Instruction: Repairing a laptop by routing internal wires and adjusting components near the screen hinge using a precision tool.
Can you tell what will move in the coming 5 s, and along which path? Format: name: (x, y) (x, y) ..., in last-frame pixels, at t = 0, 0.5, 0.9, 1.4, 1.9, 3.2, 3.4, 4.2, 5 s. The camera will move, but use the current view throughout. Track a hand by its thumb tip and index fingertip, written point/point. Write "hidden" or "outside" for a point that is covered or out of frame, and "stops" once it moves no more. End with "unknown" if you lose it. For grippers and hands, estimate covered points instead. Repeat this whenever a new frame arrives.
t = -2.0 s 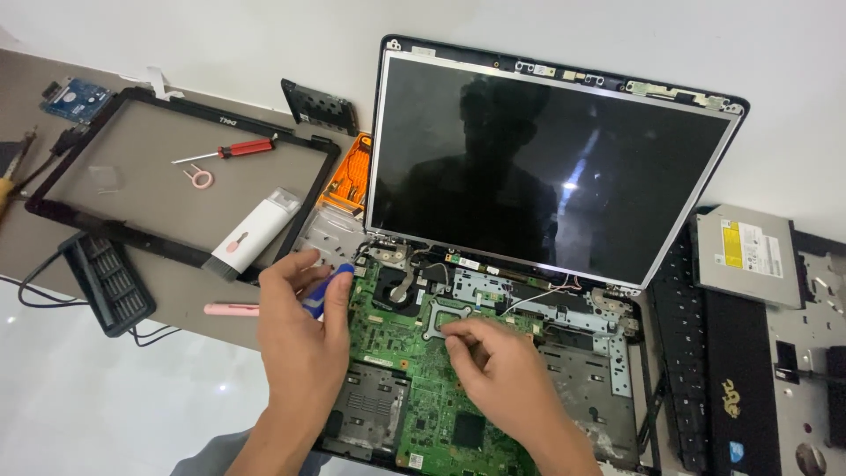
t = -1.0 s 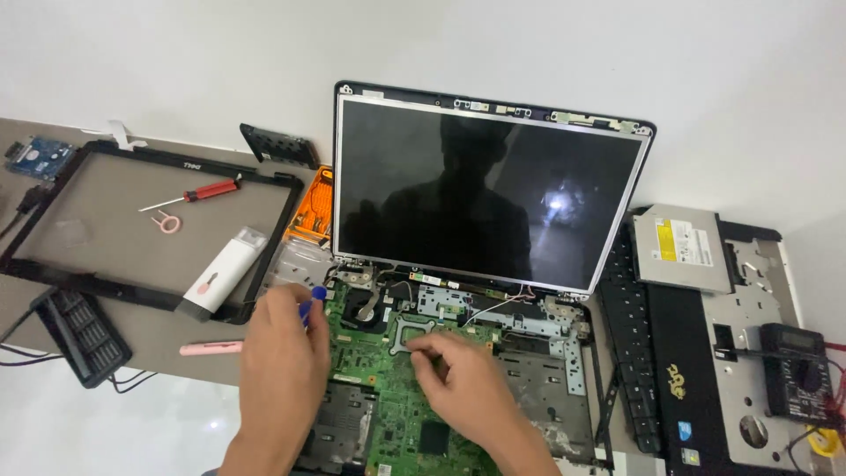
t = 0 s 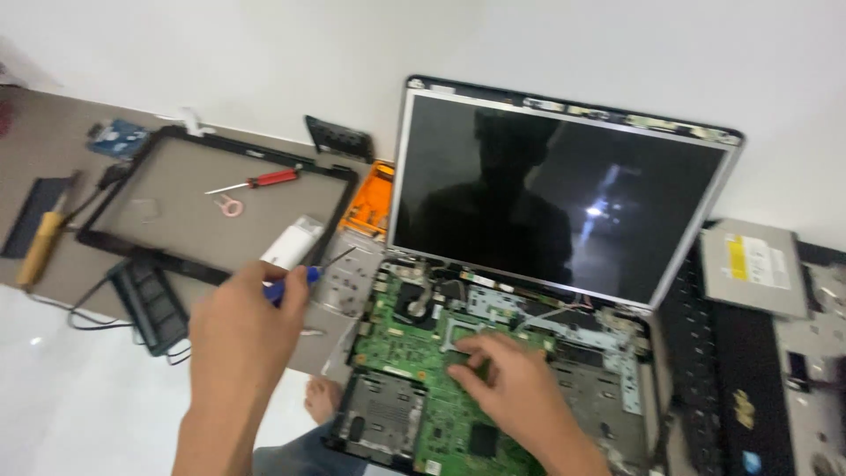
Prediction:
blue-handled screwdriver: (296, 282) (292, 283) (299, 285) (277, 279) (313, 285) (386, 320) (393, 317) (375, 281) (399, 289)
left hand: (299, 274)/(287, 291) (316, 277)/(304, 287) (323, 279)/(307, 285) (284, 267)/(278, 285) (312, 269)/(317, 288) (396, 304)/(385, 322) (403, 294)/(393, 321) (379, 269)/(377, 290) (409, 281)/(404, 293)
right hand: (454, 372)/(454, 348) (458, 365)/(456, 346) (457, 363)/(453, 346) (462, 356)/(454, 346) (469, 342)/(453, 332) (488, 352)/(468, 349) (499, 341)/(479, 335) (507, 293)/(512, 284) (511, 288)/(516, 284)

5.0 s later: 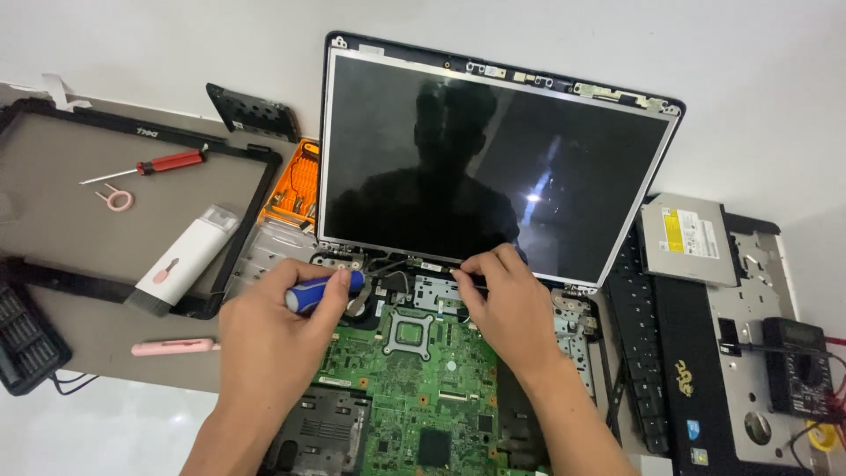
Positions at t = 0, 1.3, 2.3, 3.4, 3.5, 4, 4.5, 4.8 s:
blue-handled screwdriver: (330, 287) (336, 292) (334, 297) (352, 303) (354, 304) (350, 304) (351, 304) (360, 305)
left hand: (342, 278)/(338, 291) (353, 283)/(347, 291) (339, 308)/(339, 290) (358, 311)/(356, 297) (361, 313)/(356, 300) (359, 314)/(354, 300) (360, 312)/(355, 298) (367, 315)/(362, 299)

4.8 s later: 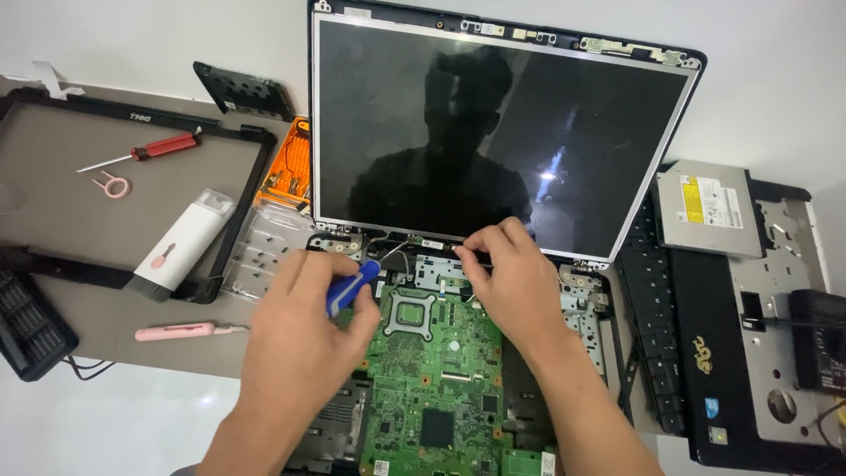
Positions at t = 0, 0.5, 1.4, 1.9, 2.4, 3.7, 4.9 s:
blue-handled screwdriver: (353, 284) (376, 291) (389, 293) (394, 291) (397, 293) (384, 290) (386, 279)
left hand: (361, 294)/(355, 278) (386, 304)/(371, 287) (398, 314)/(381, 301) (404, 324)/(395, 309) (406, 323)/(404, 295) (406, 300)/(366, 247) (398, 291)/(375, 249)
right hand: (461, 252)/(468, 249) (462, 250)/(472, 250) (449, 247)/(471, 244) (445, 245)/(471, 251) (447, 246)/(471, 254) (444, 246)/(471, 253) (474, 249)/(481, 242)

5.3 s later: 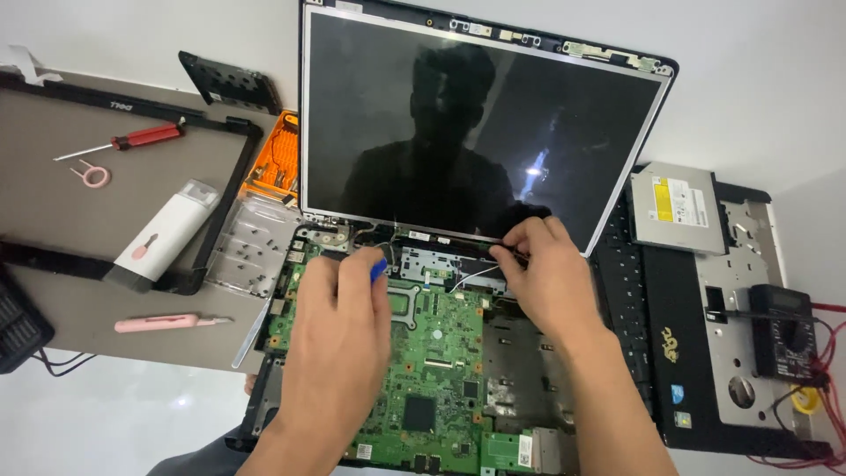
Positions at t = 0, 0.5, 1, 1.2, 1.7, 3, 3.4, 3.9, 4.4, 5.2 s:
left hand: (382, 286)/(376, 255) (383, 286)/(367, 262) (397, 286)/(373, 252) (378, 291)/(382, 248) (379, 276)/(373, 244) (375, 303)/(369, 257) (364, 297)/(372, 278) (384, 273)/(367, 239) (385, 272)/(381, 244) (381, 274)/(373, 261)
right hand: (495, 252)/(510, 247) (506, 251)/(518, 255) (505, 249)/(515, 253) (504, 249)/(514, 255) (502, 250)/(515, 254) (502, 250)/(512, 255) (502, 250)/(513, 256) (503, 248)/(513, 254) (453, 312)/(433, 290) (447, 321)/(428, 295)

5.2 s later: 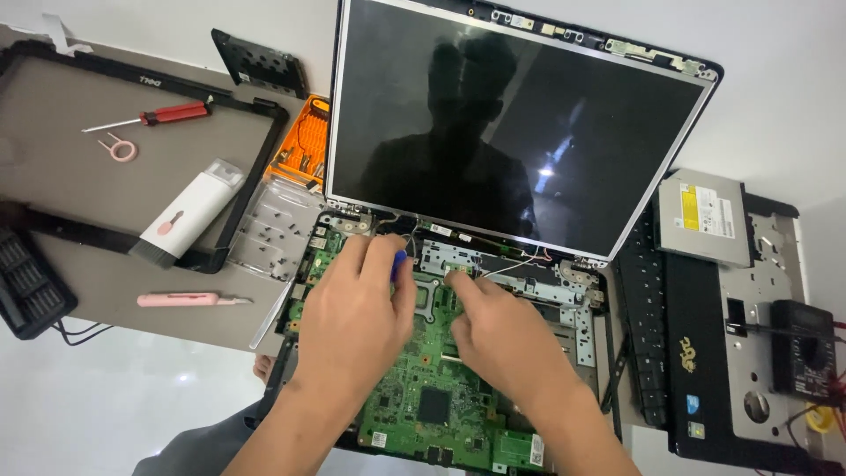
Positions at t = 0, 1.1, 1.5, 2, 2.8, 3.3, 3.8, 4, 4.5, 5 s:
blue-handled screwdriver: (398, 264) (374, 272) (374, 335) (374, 367) (373, 377) (374, 376) (294, 318) (125, 211) (163, 258) (175, 259)
left hand: (408, 266)/(401, 252) (386, 275)/(352, 294) (388, 354)/(360, 356) (378, 388)/(357, 394) (375, 397)/(351, 392) (374, 392)/(359, 372) (283, 312)/(297, 350) (110, 205)/(146, 254) (184, 259)/(173, 276) (188, 262)/(182, 281)
right hand: (469, 317)/(450, 290) (450, 282)/(453, 286) (445, 280)/(457, 301) (445, 282)/(460, 307) (446, 289)/(454, 304) (448, 280)/(454, 297) (441, 280)/(458, 297) (443, 281)/(458, 298) stops

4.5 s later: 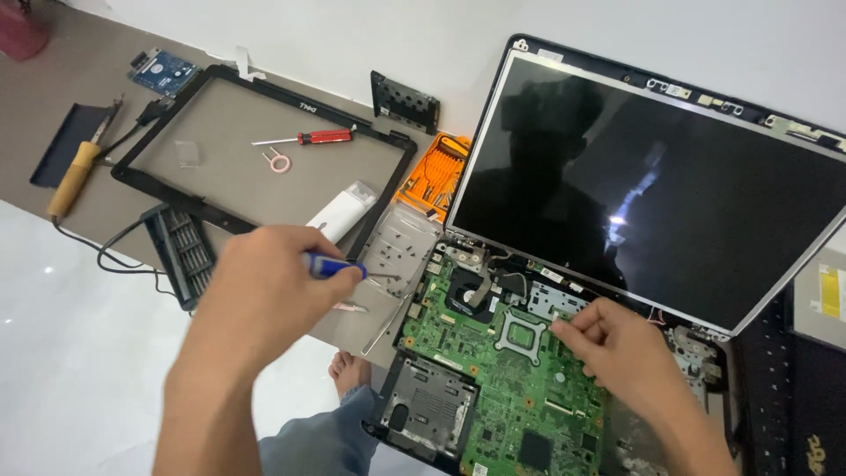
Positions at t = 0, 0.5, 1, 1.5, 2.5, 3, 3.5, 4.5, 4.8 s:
blue-handled screwdriver: (337, 268) (344, 270) (331, 264) (333, 258) (440, 293) (449, 301) (449, 302) (491, 308) (496, 300)
left hand: (354, 273)/(339, 284) (356, 275)/(344, 289) (344, 265)/(327, 277) (348, 253)/(339, 276) (457, 290)/(450, 304) (470, 298)/(465, 312) (470, 303)/(465, 317) (510, 310)/(503, 312) (503, 296)/(503, 303)
right hand: (556, 330)/(569, 347) (560, 325)/(572, 344) (562, 326)/(575, 346) (567, 316)/(570, 330) (612, 342)/(602, 362) (608, 349)/(599, 375) (601, 357)/(594, 375) (628, 329)/(606, 320) (630, 315)/(638, 324)

